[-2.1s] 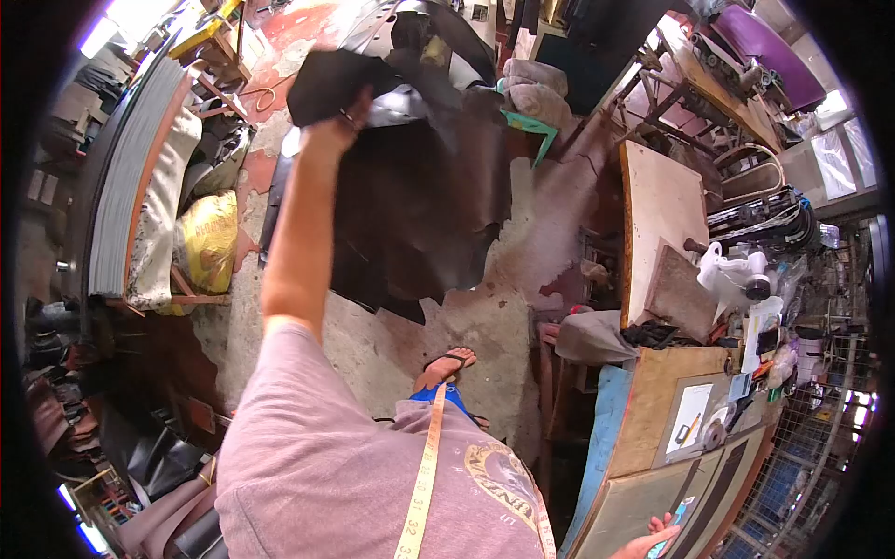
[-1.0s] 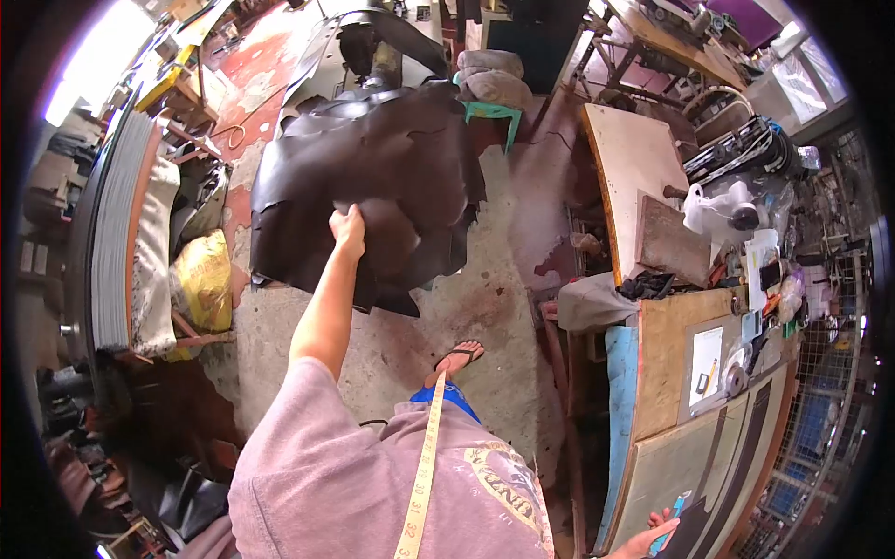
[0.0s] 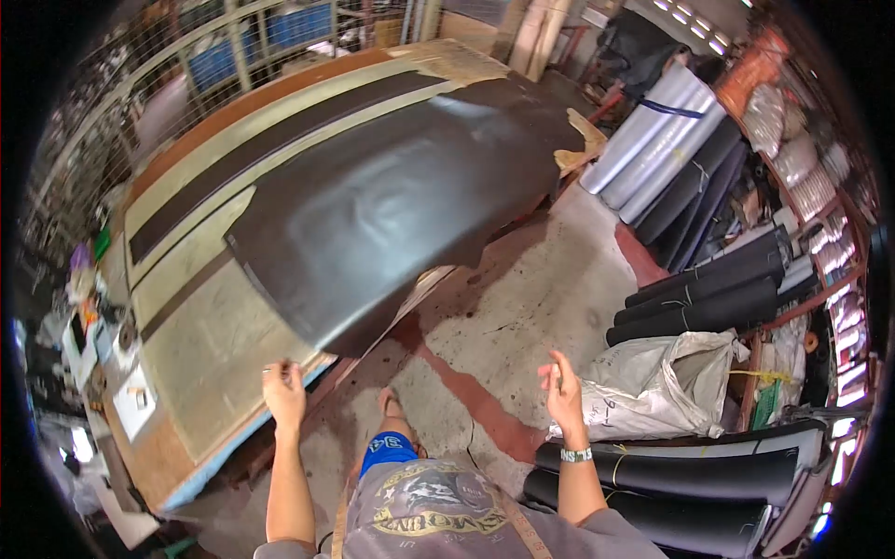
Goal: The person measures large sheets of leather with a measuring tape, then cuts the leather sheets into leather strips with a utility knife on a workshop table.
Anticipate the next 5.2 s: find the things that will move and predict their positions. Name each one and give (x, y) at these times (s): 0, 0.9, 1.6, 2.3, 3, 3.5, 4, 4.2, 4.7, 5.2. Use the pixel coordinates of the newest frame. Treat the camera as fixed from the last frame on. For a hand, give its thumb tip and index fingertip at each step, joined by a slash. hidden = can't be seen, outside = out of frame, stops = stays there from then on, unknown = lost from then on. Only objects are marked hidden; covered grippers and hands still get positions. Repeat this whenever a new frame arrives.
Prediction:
teal utility knife: (555, 375) (562, 225) (540, 181) (501, 231) (455, 273) (420, 233) (496, 272) (543, 241) (556, 166) (531, 148)
large dark brown leather hide: (399, 203) (413, 177) (394, 172) (316, 253) (277, 229) (293, 259) (306, 252) (348, 230) (368, 209) (379, 201)
left hand: (294, 367)/(289, 363) (276, 269)/(266, 281) (142, 279)/(131, 285) (140, 339)/(129, 343) (45, 344)/(36, 343) (141, 269)/(134, 259) (270, 312)/(241, 303) (317, 315)/(286, 307) (484, 211)/(457, 190) (479, 179)/(469, 174)
right hand: (553, 364)/(549, 353) (553, 188)/(556, 200) (529, 162)/(531, 170) (506, 194)/(503, 205) (450, 247)/(456, 257) (399, 231)/(410, 239) (478, 269)/(484, 285) (531, 234)/(532, 256) (560, 148)/(550, 152) (526, 136)/(520, 142)

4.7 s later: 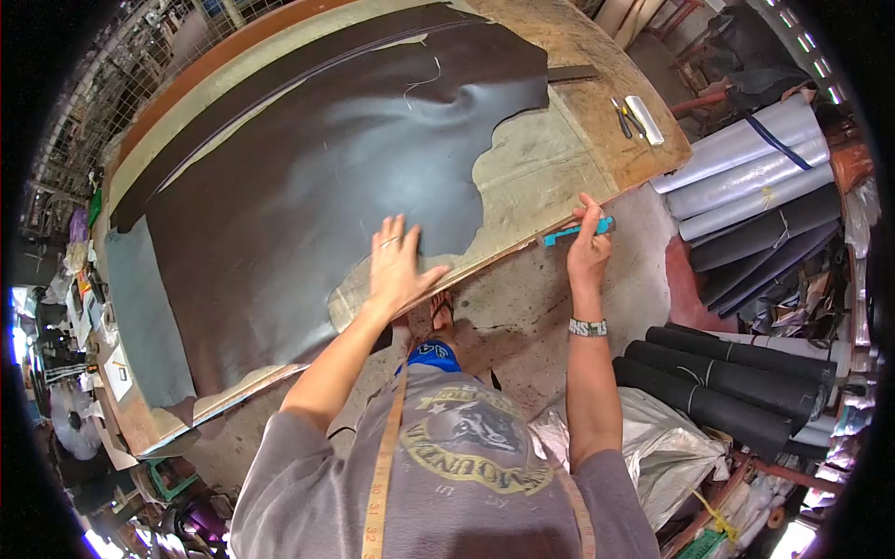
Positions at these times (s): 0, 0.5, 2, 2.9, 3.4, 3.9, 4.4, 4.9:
teal utility knife: (579, 231) (562, 168) (509, 195) (504, 170) (494, 184) (487, 186) (487, 188) (472, 173)
large dark brown leather hide: (329, 203) (363, 166) (374, 202) (379, 158) (371, 160) (366, 156) (369, 153) (370, 145)
left hand: (445, 268)/(415, 224) (466, 200)/(454, 188) (490, 257)/(468, 206) (459, 188)/(451, 174) (462, 184)/(452, 180) (458, 177)/(454, 170) (459, 181)/(459, 172) (452, 163)/(456, 155)
right hand: (596, 206)/(583, 196) (558, 148)/(549, 151) (490, 188)/(498, 193) (498, 157)/(491, 154) (485, 172)/(480, 167) (480, 176)/(478, 168) (479, 178)/(478, 169) (467, 159)/(470, 152)

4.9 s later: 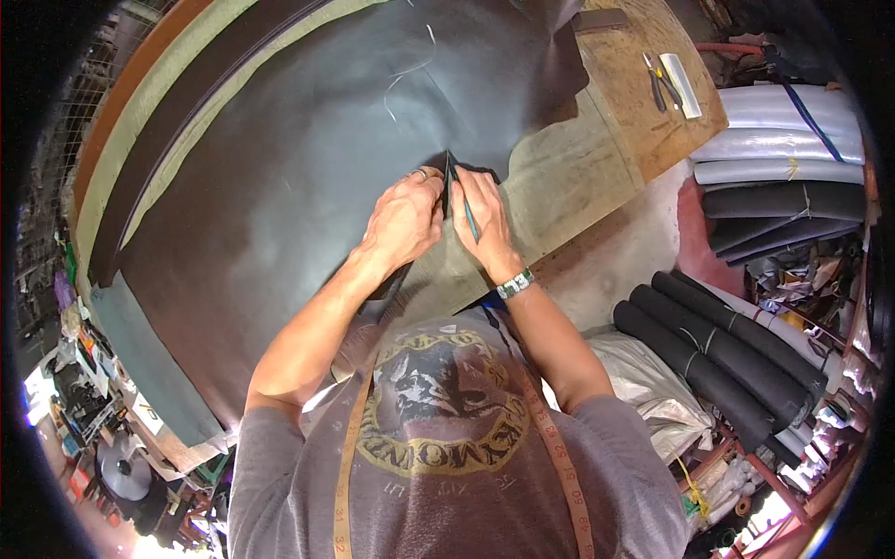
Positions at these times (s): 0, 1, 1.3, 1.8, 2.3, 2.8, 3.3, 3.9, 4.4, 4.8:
teal utility knife: (464, 204) (450, 80) (477, 54) (491, 57) (462, 59) (454, 60) (437, 32) (439, 23) (436, 23) (425, 9)
large dark brown leather hide: (322, 196) (295, 182) (295, 184) (302, 186) (314, 186) (307, 187) (296, 191) stops
left hand: (435, 203)/(440, 187) (362, 181)/(358, 174) (338, 169)/(335, 126) (441, 73)/(400, 45) (427, 50)/(422, 44) (422, 46)/(421, 36) (402, 34)/(399, 27) (399, 24)/(394, 12) (403, 33)/(404, 23) (389, 22)/(394, 11)
right hand: (456, 186)/(459, 171) (440, 61)/(439, 53) (468, 40)/(461, 38) (484, 39)/(477, 36) (452, 46)/(449, 38) (440, 42)/(440, 35) (423, 20)/(421, 14) (427, 11)/(422, 8) (423, 13)/(419, 9) (411, 0)/outside

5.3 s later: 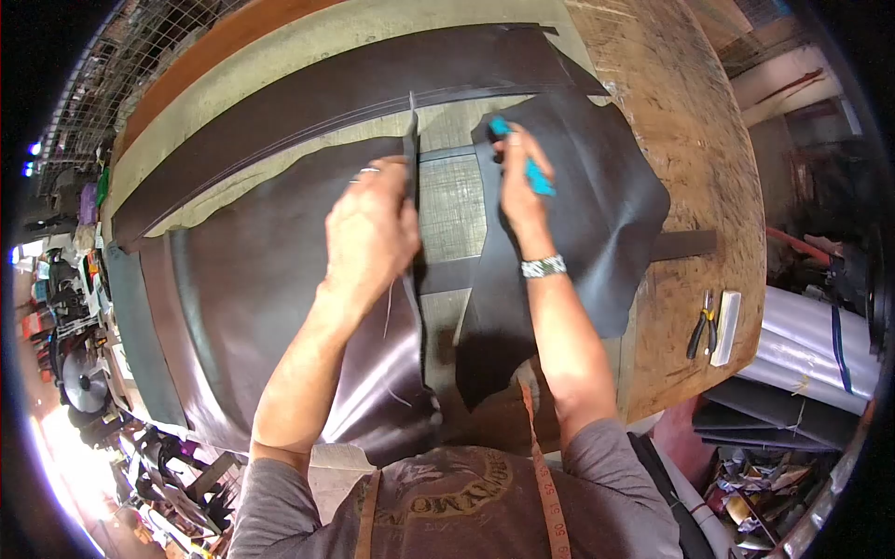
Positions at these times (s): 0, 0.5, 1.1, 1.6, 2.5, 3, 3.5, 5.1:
teal utility knife: (522, 157) (721, 388) (674, 368) hidden hidden hidden hidden hidden
large dark brown leather hide: (273, 286) (291, 290) (270, 278) stops
dark brown leather offcut: (573, 224) (573, 224) (573, 224) (621, 337) (239, 452) (196, 472) (155, 492) hidden
left hand: (400, 204)/(401, 184) (534, 282)/(480, 240) (524, 366)/(503, 324) (543, 521)/(543, 514) (281, 557)/(271, 528) (224, 535)/(218, 527) (179, 544)/(180, 545) (224, 510)/(223, 504)
right hand: (516, 137)/(508, 127) (742, 388)/(726, 343) (687, 364)/(676, 349) (556, 394)/(518, 384) (234, 510)/(246, 502) (170, 490)/(184, 489) (120, 476)/(129, 476) (351, 524)/(352, 526)

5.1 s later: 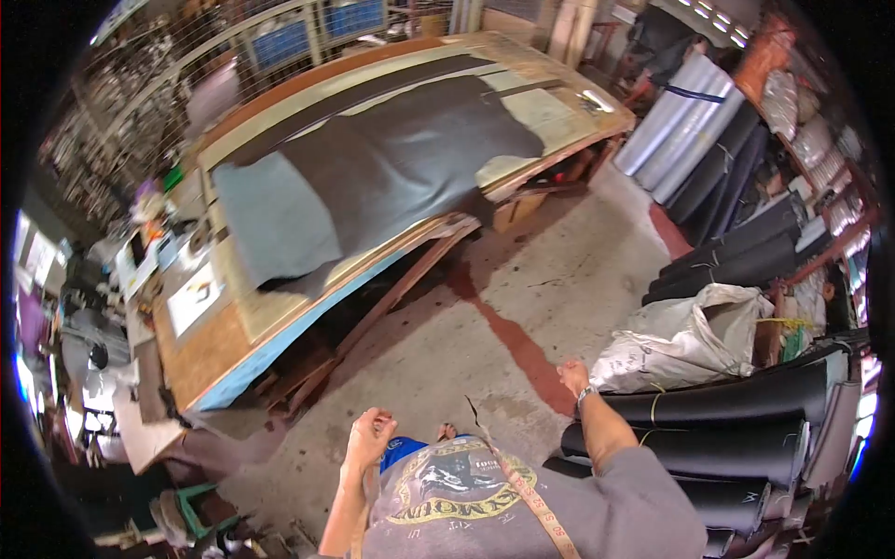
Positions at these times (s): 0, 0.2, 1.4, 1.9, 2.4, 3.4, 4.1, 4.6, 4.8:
teal utility knife: hidden hidden (596, 104) (587, 104) (589, 106) (606, 81) (602, 87) hidden hidden
left hand: (393, 424)/(388, 417) (430, 355)/(425, 346) (538, 134)/(514, 122) (538, 110)/(525, 104) (541, 107)/(531, 100) (577, 110)/(565, 108) stops
right hand: (556, 368)/(559, 372) (564, 404)/(566, 407) (622, 149)/(621, 152) (589, 112)/(593, 109) (591, 112)/(593, 113) (605, 82)/(598, 79) (603, 90)/(597, 87) stops

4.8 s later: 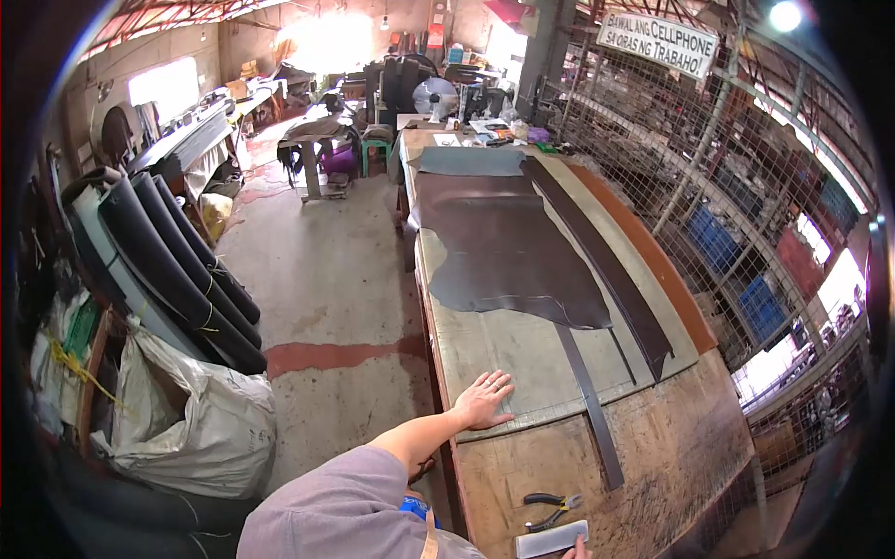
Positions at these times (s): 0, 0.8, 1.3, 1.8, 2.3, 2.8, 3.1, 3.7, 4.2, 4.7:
right hand: (571, 552)/(579, 538) (569, 554)/(577, 541) (565, 555)/(572, 543) (566, 555)/(575, 542) (564, 553)/(575, 540) (559, 554)/(570, 538) (571, 555)/(583, 540) (600, 548)/(606, 538) (570, 539)/(566, 556) (579, 532)/(572, 549)

